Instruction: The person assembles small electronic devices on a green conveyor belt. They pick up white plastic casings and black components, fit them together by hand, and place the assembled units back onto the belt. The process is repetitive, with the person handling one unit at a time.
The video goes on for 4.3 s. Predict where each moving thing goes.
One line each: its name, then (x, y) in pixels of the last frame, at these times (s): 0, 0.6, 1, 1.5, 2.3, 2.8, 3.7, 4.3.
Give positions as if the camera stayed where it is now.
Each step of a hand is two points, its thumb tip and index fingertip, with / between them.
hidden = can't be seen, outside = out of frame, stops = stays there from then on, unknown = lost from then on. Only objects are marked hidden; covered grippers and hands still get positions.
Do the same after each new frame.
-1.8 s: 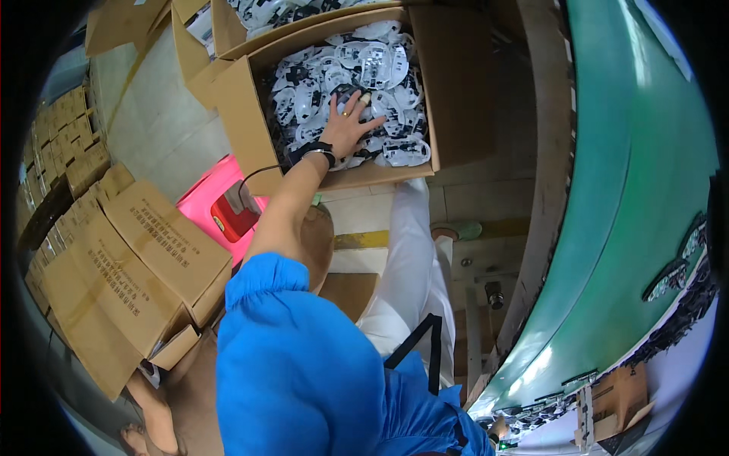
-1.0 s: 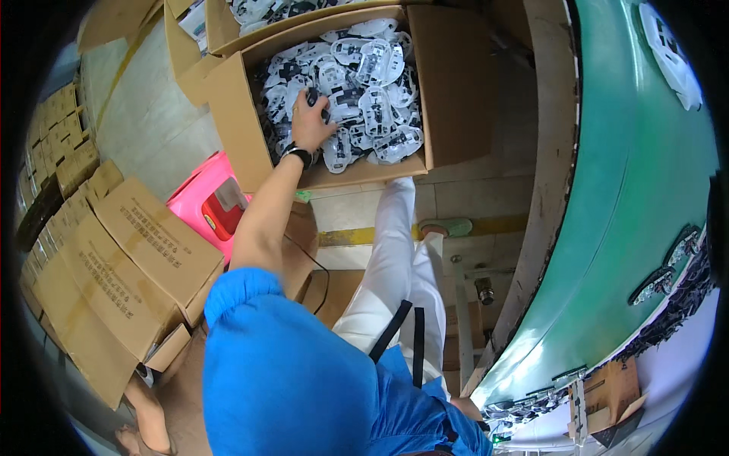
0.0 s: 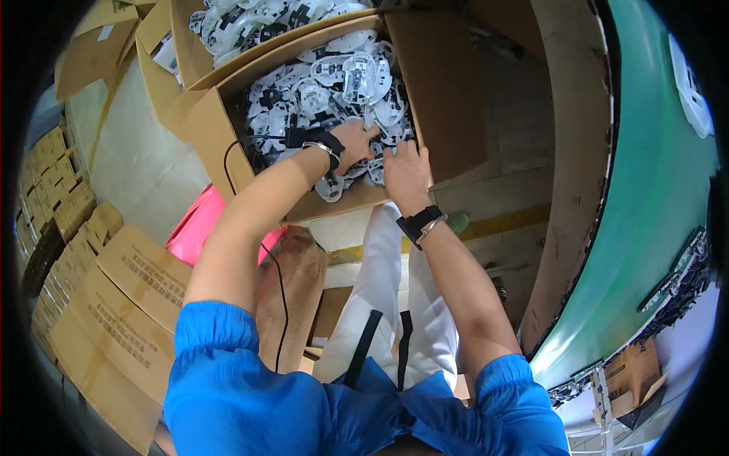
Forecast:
white mouse casing: (380, 169) (356, 239) (553, 321) (645, 231) (585, 318) (571, 323) (644, 359) (595, 337)
white mouse casing: (360, 144) (338, 142) (323, 169) hidden hidden hidden hidden hidden
left hand: (337, 167)/(365, 158) (345, 160)/(348, 131) (332, 175)/(312, 134) unknown
right hand: (391, 162)/(392, 153) (385, 254)/(387, 239) (557, 340)/(566, 328) (640, 262)/(641, 245) (575, 342)/(582, 331) (559, 347)/(567, 337) (647, 357)/(653, 348) (596, 345)/(600, 333)

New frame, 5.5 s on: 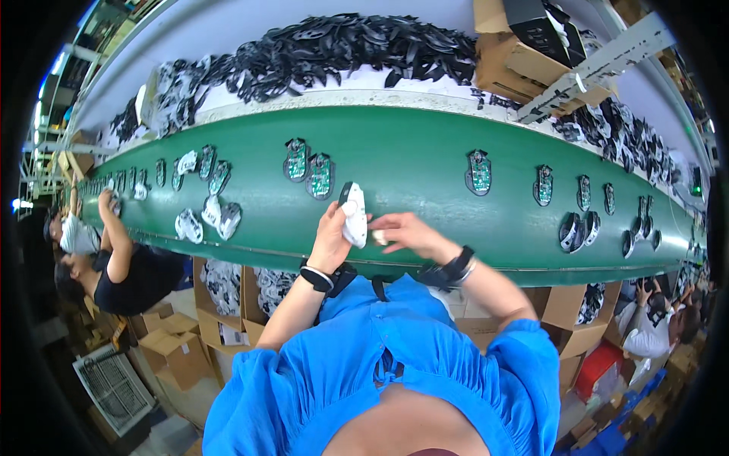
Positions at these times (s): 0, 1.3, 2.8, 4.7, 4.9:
white mouse casing: (354, 214) (351, 193) (354, 168) (279, 137) (291, 147)
black curved side panel: hidden (401, 154) (372, 162) (268, 133) hidden
left hand: (348, 207)/(356, 199) (350, 186)/(347, 177) (358, 185)/(346, 159) (270, 138)/(300, 133) (285, 146)/(303, 139)
right hand: (384, 228)/(376, 221) (410, 175)/(406, 171) (369, 175)/(365, 158) (281, 156)/(271, 128) (335, 71)/(348, 64)

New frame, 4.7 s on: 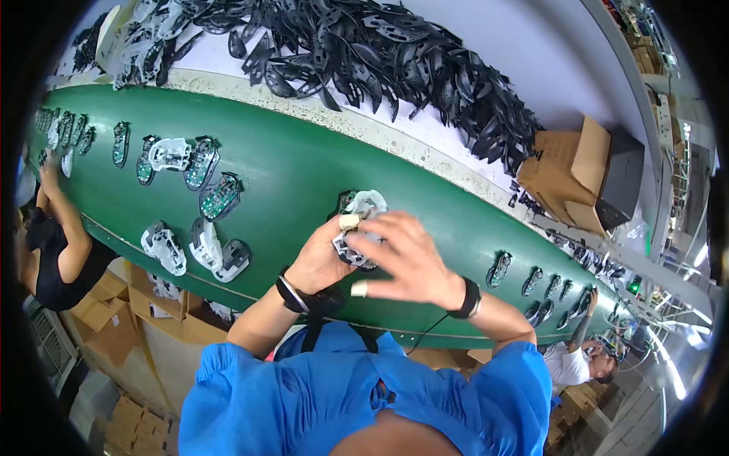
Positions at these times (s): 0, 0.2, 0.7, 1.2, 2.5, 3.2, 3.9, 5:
white mouse casing: (361, 222) (350, 212) (324, 211) (351, 269) (391, 421) (398, 351) hidden (485, 313)
white mouse casing: (205, 244) (205, 244) (205, 244) (205, 244) (205, 244) (205, 244) (205, 244) (306, 286)
black curved side panel: hidden (424, 115) (410, 150) (379, 273) (391, 417) (388, 347) hidden hidden
black curved side panel: hidden hidden hidden hidden hidden hidden (472, 118) (385, 283)
left hand: (346, 216)/(374, 207) (351, 218)/(361, 198) (314, 209)/(331, 195) (322, 248)/(363, 225) (389, 420)/(393, 387) (376, 357)/(392, 328) (217, 286)/(204, 275) (304, 290)/(304, 259)
right hand: (370, 262)/(370, 225) (417, 111)/(433, 108) (416, 165)/(421, 147) (391, 279)/(407, 254) (401, 430)/(410, 401) (390, 357)/(400, 332) (471, 115)/(472, 119) (386, 287)/(388, 287)

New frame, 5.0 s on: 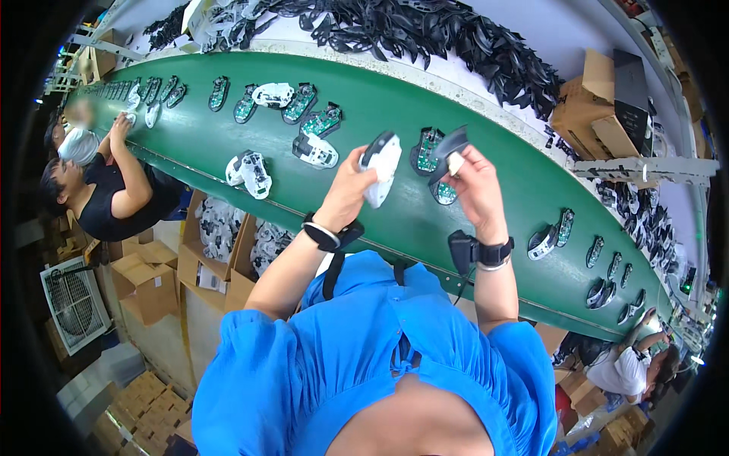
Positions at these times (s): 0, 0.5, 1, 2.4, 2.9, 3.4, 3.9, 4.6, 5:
white mouse casing: (382, 169) (400, 162) (396, 157) (394, 188) (399, 157) (352, 141) (354, 125) (353, 141) (357, 151)
black curved side panel: (449, 153) (417, 160) (410, 162) (409, 204) hidden hidden hidden hidden hidden
black curved side panel: hidden hidden hidden hidden hidden (414, 53) (419, 98) (375, 153) (374, 171)
left hand: (380, 166)/(381, 152) (395, 141)/(397, 134) (392, 140)/(396, 132) (388, 223)/(391, 160) (389, 203)/(392, 135) (358, 152)/(373, 147) (340, 121)/(370, 122) (370, 153)/(364, 132) (372, 179)/(369, 138)
right hand: (450, 156)/(451, 158) (417, 174)/(425, 179) (412, 179)/(420, 183) (418, 200)/(419, 161) (392, 196)/(405, 136) (405, 57)/(416, 48) (428, 110)/(429, 95) (373, 174)/(388, 149) (384, 164)/(377, 130)

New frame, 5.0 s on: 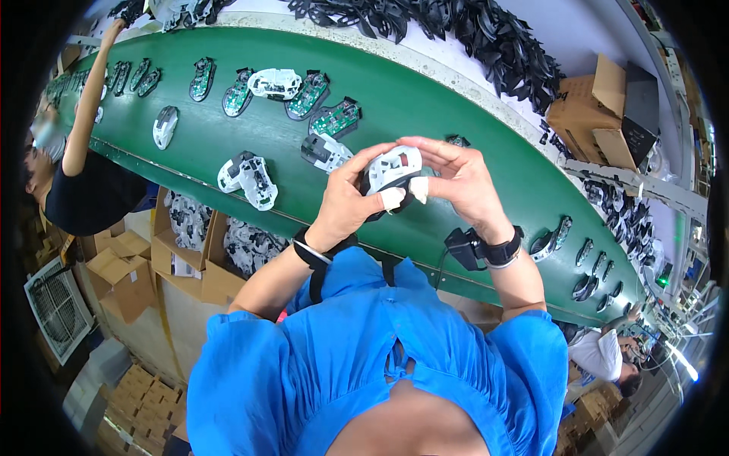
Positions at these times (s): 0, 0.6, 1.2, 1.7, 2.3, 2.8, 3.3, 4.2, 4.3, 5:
white mouse casing: (393, 171) (407, 234) (440, 234) (526, 216) hidden hidden (529, 230) stops
white mouse casing: (327, 153) (327, 153) (327, 153) (327, 153) (321, 180) (344, 181) (358, 171) (375, 165) (376, 166) (365, 201)
black curved side panel: (401, 186) (402, 238) (424, 227) hidden hidden hidden hidden hidden hidden hidden
black curved side panel: hidden hidden hidden hidden (492, 64) (500, 69) (381, 172) (396, 161) (398, 164) (367, 220)
left hand: (401, 196)/(393, 145) (396, 257)/(392, 225) (405, 242)/(408, 214) (390, 190)/(391, 145) (320, 193)/(309, 164) (349, 196)/(338, 162) (353, 145)/(357, 147) (380, 209)/(375, 158) (378, 211)/(375, 159) (355, 242)/(362, 164)
right hand: (414, 180)/(404, 138) (409, 247)/(404, 217) (426, 240)/(434, 210) (514, 213)/(525, 215) (487, 73)/(496, 71) (500, 73)/(495, 71) (383, 182)/(388, 190) (385, 179)/(384, 168) (384, 183)/(383, 172) (366, 232)/(373, 172)

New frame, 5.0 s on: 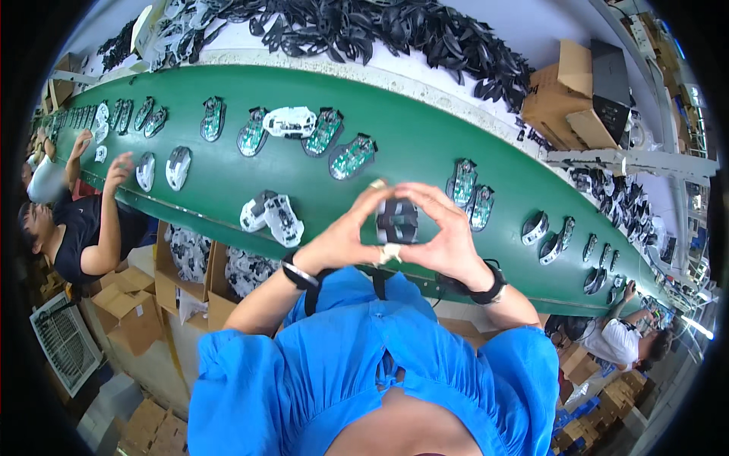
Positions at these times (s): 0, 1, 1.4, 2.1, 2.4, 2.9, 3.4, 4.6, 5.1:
white mouse casing: (396, 221) (331, 188) (332, 198) (342, 197) (348, 193) (349, 196) (349, 206) (380, 244) (509, 229)
black curved side panel: hidden (392, 71) (395, 166) (353, 200) (359, 201) (359, 209) (356, 219) (377, 252) hidden
left hand: (389, 259)/(385, 190) (342, 190)/(345, 181) (340, 198)/(344, 190) (328, 175)/(362, 177) (328, 176)/(363, 179) (365, 214)/(356, 175) (360, 226)/(357, 185) (361, 271)/(365, 234) (308, 237)/(292, 196)
right hand: (398, 249)/(401, 196) (409, 71)/(410, 66) (405, 187)/(406, 176) (363, 205)/(370, 187) (365, 207)/(377, 189) (369, 217)/(379, 170) (366, 211)/(359, 181) (382, 262)/(383, 231) (502, 233)/(513, 234)

